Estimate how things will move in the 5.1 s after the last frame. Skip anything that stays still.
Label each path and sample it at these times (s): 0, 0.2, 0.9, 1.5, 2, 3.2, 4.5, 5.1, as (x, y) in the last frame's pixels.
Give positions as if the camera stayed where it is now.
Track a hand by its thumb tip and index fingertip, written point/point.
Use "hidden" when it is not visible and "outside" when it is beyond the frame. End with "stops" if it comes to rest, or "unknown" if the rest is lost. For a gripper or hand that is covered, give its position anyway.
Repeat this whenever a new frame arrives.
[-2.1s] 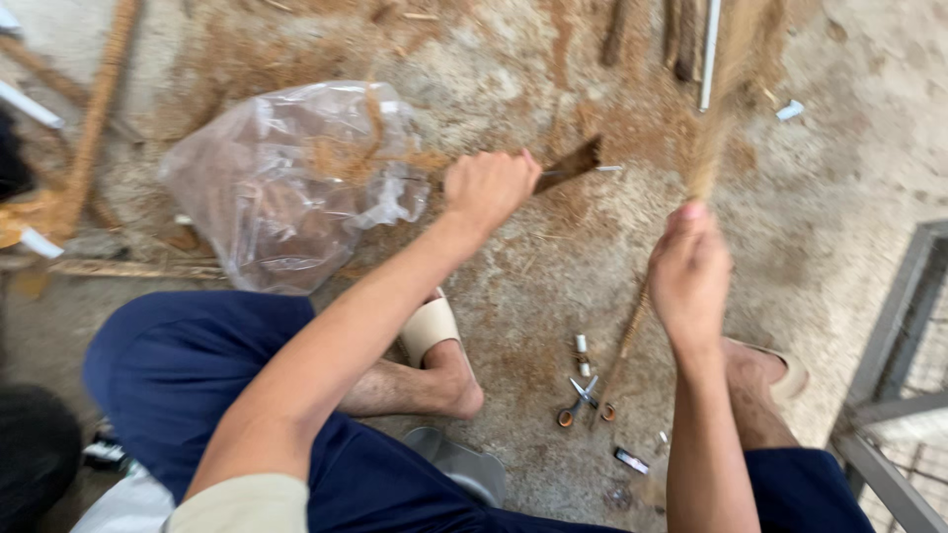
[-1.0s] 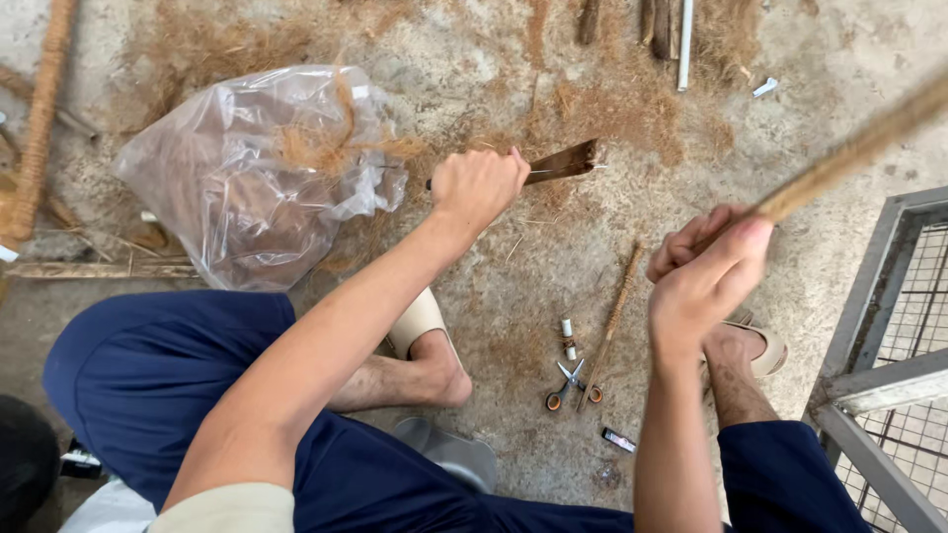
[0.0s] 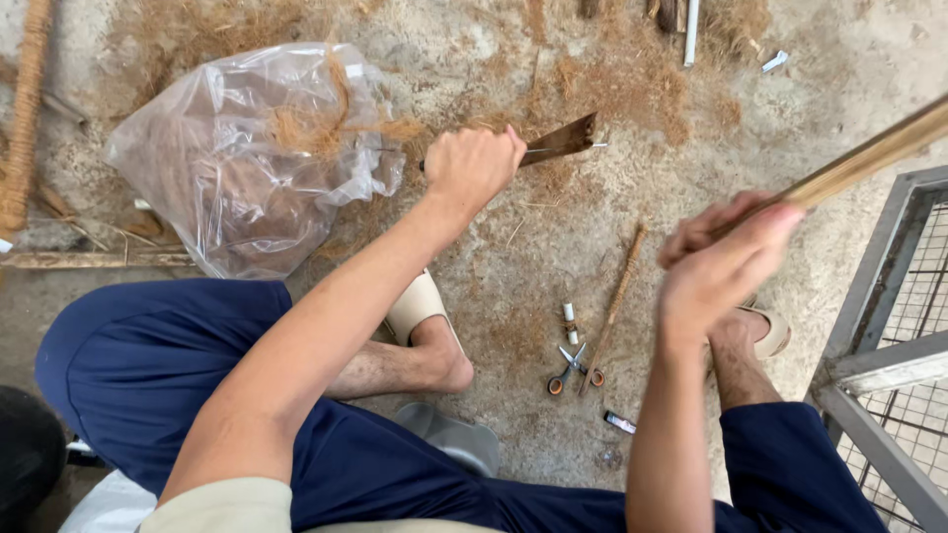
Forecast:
black-handled knife: (530, 151) (535, 156) (529, 162) (533, 160) (533, 168) (528, 169) (540, 209) (670, 235)
dark split bamboo piece: (557, 142) (561, 147) (557, 153) (561, 152) (561, 160) (561, 160) (551, 171) (668, 207)
light bamboo stick: (859, 163) (594, 103) (766, 109) (812, 173) (792, 169) (636, 102) (580, 264) (580, 264)
left hand: (510, 133)/(485, 177) (516, 140)/(488, 178) (511, 145)/(488, 187) (509, 143)/(487, 186) (513, 151)/(490, 192) (516, 155)/(496, 185) (534, 210)/(509, 240) unknown
right hand: (768, 235)/(713, 240) (586, 214)/(577, 227) (718, 209)/(676, 232) (716, 226)/(670, 228) (688, 238)/(637, 241) (624, 210)/(605, 237) (527, 229)/(515, 232) (627, 274)/(630, 268)

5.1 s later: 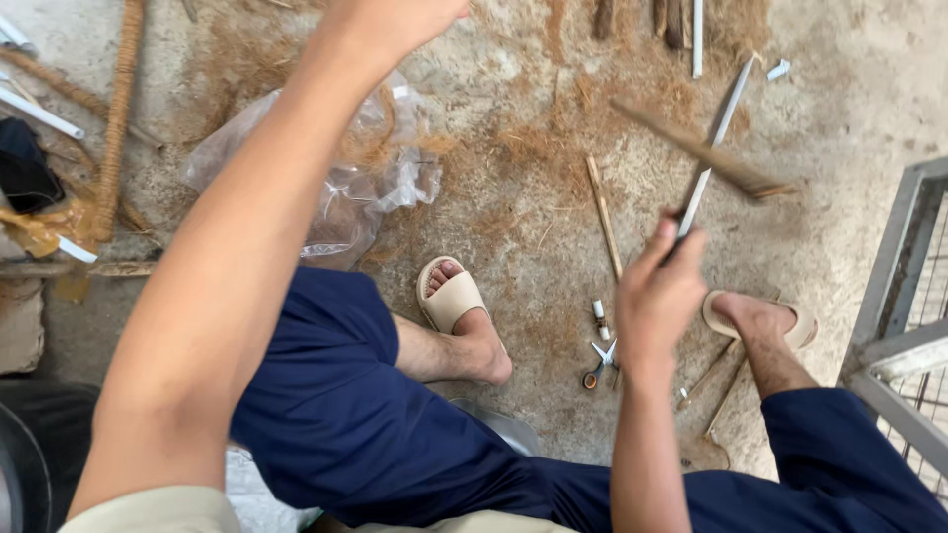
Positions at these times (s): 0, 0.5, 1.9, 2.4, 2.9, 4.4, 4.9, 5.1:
black-handled knife: (702, 178) (602, 198) (597, 195) (620, 132) (603, 93) (608, 113) (522, 155) (525, 164)
dark split bamboo piece: (699, 151) (592, 178) (591, 179) (612, 113) (596, 78) (604, 98) (526, 120) (535, 156)
right hand: (662, 217)/(665, 214) (599, 226)/(607, 235) (591, 230)/(596, 236) (607, 171)/(608, 179) (592, 133)/(590, 144) (594, 147)/(595, 154) (536, 202)/(526, 191) (612, 266)/(638, 255)

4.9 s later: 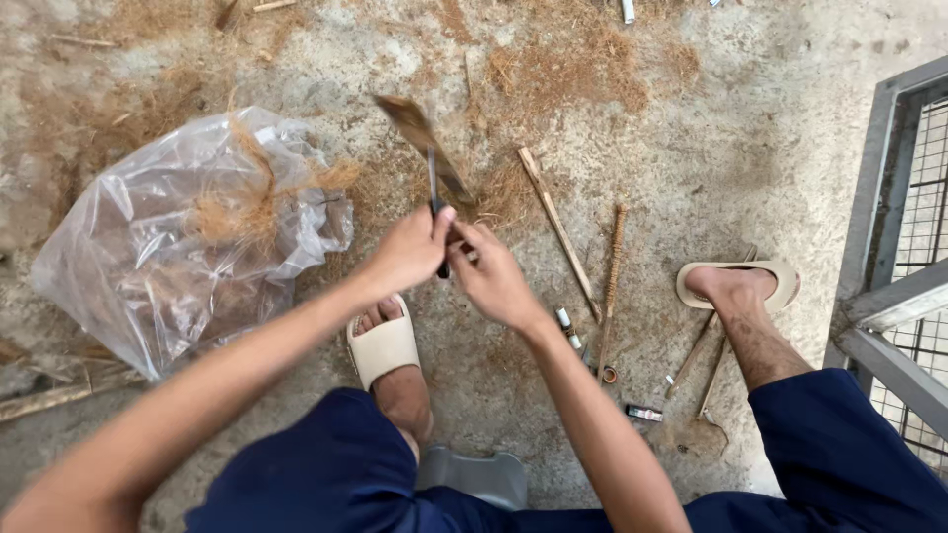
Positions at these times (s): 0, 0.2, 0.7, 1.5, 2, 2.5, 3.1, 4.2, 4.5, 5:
black-handled knife: (434, 200) (444, 203) (477, 238) (457, 247) (438, 268) (444, 251) (459, 247) (452, 235) (446, 235) (406, 195)
dark split bamboo piece: (430, 155) (453, 191) (506, 213) (476, 233) (471, 248) (477, 232) (486, 232) (477, 217) (472, 219) (417, 162)
light bamboo stick: (558, 232) (569, 240) (562, 248) (604, 188) (577, 209) (536, 191) (512, 209) (633, 203) (523, 188) (578, 226)
left hand: (457, 215)/(450, 235) (436, 238)/(421, 238) (455, 271)/(439, 261) (437, 278)/(426, 264) (425, 289)/(410, 277) (435, 272)/(415, 261) (440, 269)/(419, 257) (430, 264)/(409, 253) (431, 271)/(411, 253) (389, 226)/(364, 239)
right hand: (465, 250)/(451, 237) (574, 282)/(600, 264) (567, 303)/(583, 300) (572, 289)/(577, 267) (549, 290)/(541, 281) (536, 314)/(540, 309) (536, 300)/(542, 308) (582, 298)/(580, 294) (534, 301)/(542, 307) (549, 301)/(541, 322)

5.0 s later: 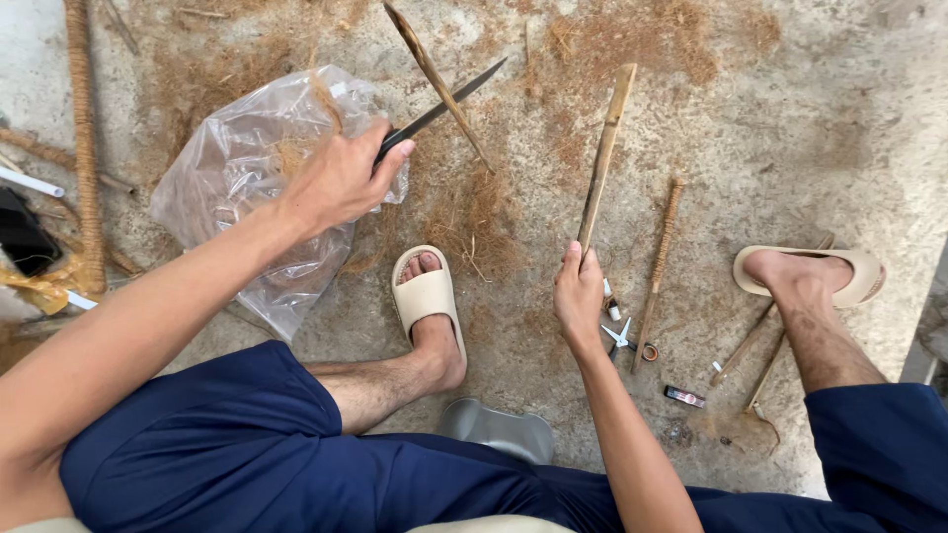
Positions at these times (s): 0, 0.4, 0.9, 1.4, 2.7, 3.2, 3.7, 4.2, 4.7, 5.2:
black-handled knife: (427, 118) (431, 142) (313, 53) (238, 57) (407, 126) (416, 134) (430, 151) (455, 152) (483, 164) (478, 163)
dark split bamboo piece: (437, 84) (450, 114) (367, 48) (239, 30) (410, 107) (421, 114) (442, 130) (487, 127) (515, 147) (510, 147)
light bamboo stick: (604, 163) (571, 178) (475, 105) (432, 206) (518, 113) (516, 109) (517, 106) (574, 95) (537, 93) (647, 52)
left hand: (408, 146)/(387, 162) (414, 164)/(392, 169) (315, 85)/(318, 107) (253, 91)/(261, 123) (391, 153)/(381, 167) (400, 159)/(387, 175) (417, 172)/(401, 180) (445, 169)/(428, 175) (470, 177)/(447, 174) (469, 174)/(447, 181)
right hand: (574, 246)/(565, 268) (544, 249)/(544, 267) (477, 219)/(510, 173) (498, 192)/(502, 199) (505, 181)/(513, 162) (503, 177)/(515, 161) (513, 175)/(518, 166) (561, 175)/(558, 174) (564, 206)/(570, 203) (596, 182)/(601, 187)

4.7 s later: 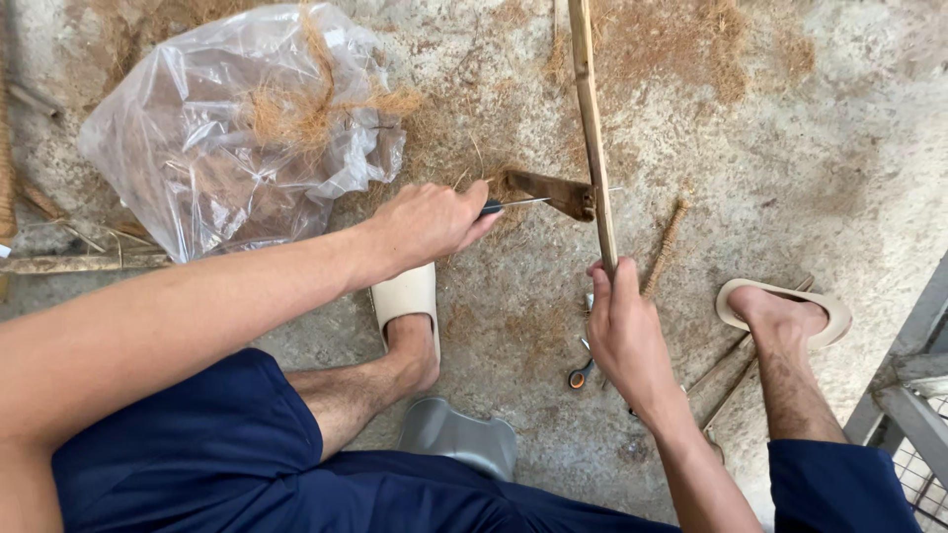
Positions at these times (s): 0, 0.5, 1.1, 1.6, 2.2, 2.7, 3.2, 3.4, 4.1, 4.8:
black-handled knife: (511, 204) (505, 201) (517, 196) (528, 195) (545, 199) (553, 197) (557, 204) (555, 199) (549, 195) (545, 186)
dark split bamboo piece: (551, 192) (545, 190) (547, 182) (569, 183) (582, 188) (583, 187) (588, 194) (590, 191) (593, 184) (592, 176)
light bamboo stick: (592, 141) (746, 143) (590, 120) (669, 120) (655, 117) (630, 138) (637, 143) (830, 190) (631, 132) (850, 288)
left hand: (494, 218)/(466, 206) (494, 214)/(463, 213) (502, 213)/(468, 209) (516, 202)/(482, 193) (530, 210)/(505, 182) (535, 210)/(509, 195) (525, 206)/(513, 188) (544, 209)/(513, 192) (537, 195)/(513, 176) (534, 197)/(504, 187)
right hand: (601, 277)/(605, 272) (651, 271)/(652, 273) (606, 266)/(619, 270) (637, 278)/(643, 265) (625, 245)/(614, 243) (598, 266)/(599, 268) (608, 271)/(607, 280) (687, 277)/(660, 284) (617, 258)/(615, 251) (707, 295)/(669, 290)

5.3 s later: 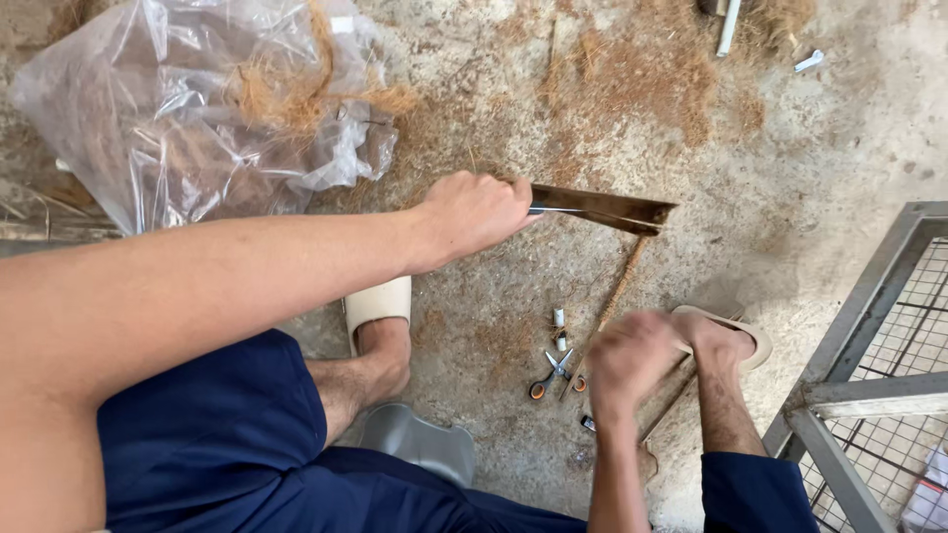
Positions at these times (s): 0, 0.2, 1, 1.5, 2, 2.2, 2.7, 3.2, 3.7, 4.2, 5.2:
black-handled knife: (548, 210) (551, 205) (550, 212) (552, 218) (557, 215) (551, 220) (552, 205) (547, 236) (549, 224) stops
dark split bamboo piece: (595, 207) (595, 202) (588, 211) (593, 216) (591, 212) (588, 218) (591, 205) (579, 233) (589, 228) (592, 224) (573, 217)
light bamboo stick: (695, 244) (660, 216) (643, 189) (752, 167) (636, 180) (819, 184) (655, 140) (594, 166) (740, 163) (767, 196) (564, 285)
left hand: (541, 218)/(504, 197) (540, 211)/(505, 183) (532, 221)/(501, 201) (535, 226)/(506, 203) (539, 222)/(508, 198) (537, 226)/(504, 207) (537, 223)/(512, 203) (531, 236)/(505, 226) (537, 233)/(509, 214) (537, 222)/(509, 203) (533, 233)/(494, 223)
right hand: (640, 306)/(622, 307) (605, 310)/(590, 316) (601, 307)/(598, 304) (644, 303)/(604, 297) (616, 298)/(574, 307) (678, 328)/(630, 314) (708, 288)/(695, 310) (685, 286)/(684, 301) (682, 310)/(655, 310) (662, 326)/(639, 324) (571, 350)/(577, 355)

